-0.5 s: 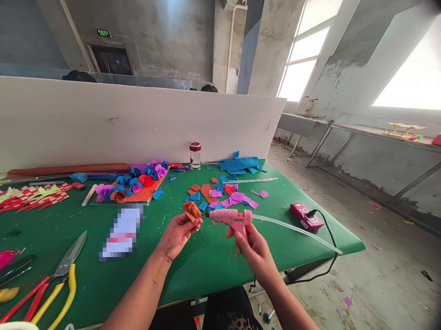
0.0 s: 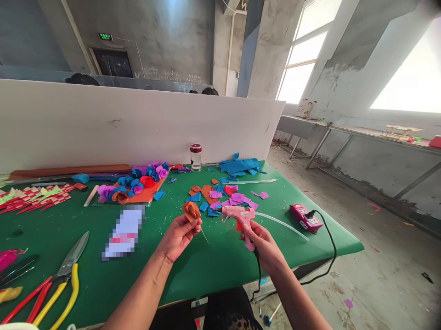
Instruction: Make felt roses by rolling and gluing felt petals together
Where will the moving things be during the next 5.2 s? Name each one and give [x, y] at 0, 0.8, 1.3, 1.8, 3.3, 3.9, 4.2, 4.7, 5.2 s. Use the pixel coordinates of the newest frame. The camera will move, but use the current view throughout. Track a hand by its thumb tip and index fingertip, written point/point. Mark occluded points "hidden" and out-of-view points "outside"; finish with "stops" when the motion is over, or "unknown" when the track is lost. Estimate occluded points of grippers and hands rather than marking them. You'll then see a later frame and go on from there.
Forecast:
orange-brown felt rose: [191, 212] [183, 197] [186, 197] [187, 199] [186, 198] [189, 199] stops
left hand: [198, 221]/[198, 218] [189, 207]/[190, 205] [190, 208]/[191, 205] [192, 207]/[191, 201] [191, 207]/[190, 203] [193, 210]/[191, 207] stops
right hand: [245, 224]/[240, 226] [229, 212]/[230, 210] [202, 200]/[196, 203] [200, 203]/[192, 204] [199, 202]/[196, 204] [193, 206]/[193, 206] [194, 204]/[196, 204] [191, 211]/[198, 205] [195, 208]/[200, 204]

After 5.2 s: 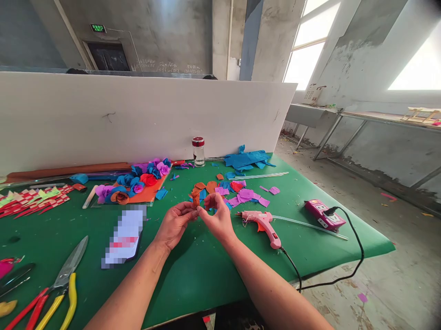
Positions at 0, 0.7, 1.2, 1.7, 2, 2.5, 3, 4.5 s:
orange-brown felt rose: [196, 200] [189, 211] [182, 201] [192, 199] [195, 199] [195, 199] [191, 209] [193, 198]
left hand: [199, 212]/[197, 208] [188, 214]/[189, 216] [186, 209]/[184, 209] [196, 211]/[194, 211] [198, 211]/[197, 213] [200, 213]/[196, 211] [178, 202]/[184, 210] [187, 207]/[185, 202]
right hand: [200, 208]/[206, 204] [199, 207]/[196, 211] [197, 207]/[196, 212] [192, 213]/[193, 206] [194, 212]/[197, 209] [193, 213]/[194, 208] [199, 210]/[193, 211] [198, 210]/[197, 211]

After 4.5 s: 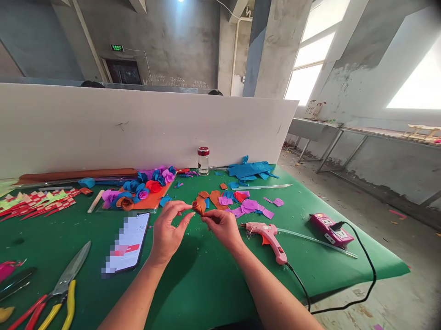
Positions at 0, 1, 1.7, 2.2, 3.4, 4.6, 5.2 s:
orange-brown felt rose: [199, 206] [198, 209] [198, 207] [201, 205] [194, 210] [193, 213] [197, 215]
left hand: [193, 214]/[191, 210] [194, 214]/[194, 215] [195, 214]/[196, 214] [195, 218]/[200, 215] [193, 220]/[199, 218] [201, 216]/[200, 217] [196, 217]/[198, 214]
right hand: [203, 219]/[201, 219] [204, 219]/[199, 218] [206, 217]/[200, 217] [205, 215]/[202, 217] [203, 217]/[199, 220] [201, 218]/[202, 220] [208, 211]/[209, 218]

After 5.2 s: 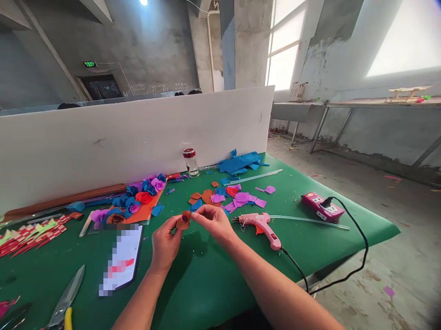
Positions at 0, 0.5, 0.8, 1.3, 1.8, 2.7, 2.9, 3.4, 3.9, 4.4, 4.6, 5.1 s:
left hand: [184, 222]/[187, 218] [189, 221]/[190, 219] [188, 221]/[190, 218] [185, 223]/[190, 218] [186, 225]/[193, 223] [185, 221]/[188, 220] [187, 220]/[188, 218] [185, 220]/[186, 219] [184, 221]/[185, 221] [189, 222]/[189, 226] [189, 223]/[188, 226] [190, 224]/[186, 231]
right hand: [192, 214]/[196, 221] [192, 220]/[194, 220] [197, 212]/[200, 217] [192, 222]/[190, 221] [195, 222]/[195, 226] [201, 206]/[203, 213] [197, 211]/[198, 215] [206, 203]/[205, 209] [195, 213]/[196, 216] [186, 226]/[187, 227] [187, 225]/[188, 229] [188, 224]/[195, 228]

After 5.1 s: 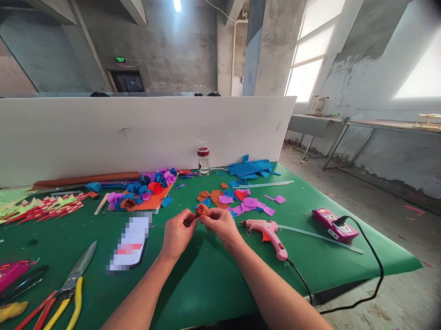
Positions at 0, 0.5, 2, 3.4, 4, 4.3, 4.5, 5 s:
right hand: [199, 217]/[204, 222] [204, 213]/[206, 219] [206, 213]/[210, 219] [200, 219]/[201, 216] [208, 214]/[209, 221] [206, 218]/[208, 225] stops

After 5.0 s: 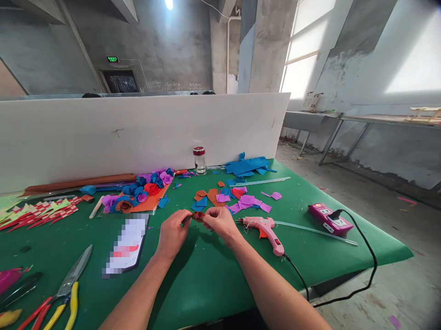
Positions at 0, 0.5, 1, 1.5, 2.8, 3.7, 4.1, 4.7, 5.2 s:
orange-brown felt rose: [197, 216] [196, 209] [203, 213] [195, 214] [196, 210] [198, 215] [197, 215] [191, 224] [190, 223]
right hand: [205, 219]/[204, 225] [205, 214]/[204, 214] [198, 219]/[199, 216] [201, 215]/[198, 218] [203, 212]/[202, 206] [203, 216]/[200, 216] [214, 205]/[214, 205] [196, 224]/[186, 220] [193, 225]/[186, 222]

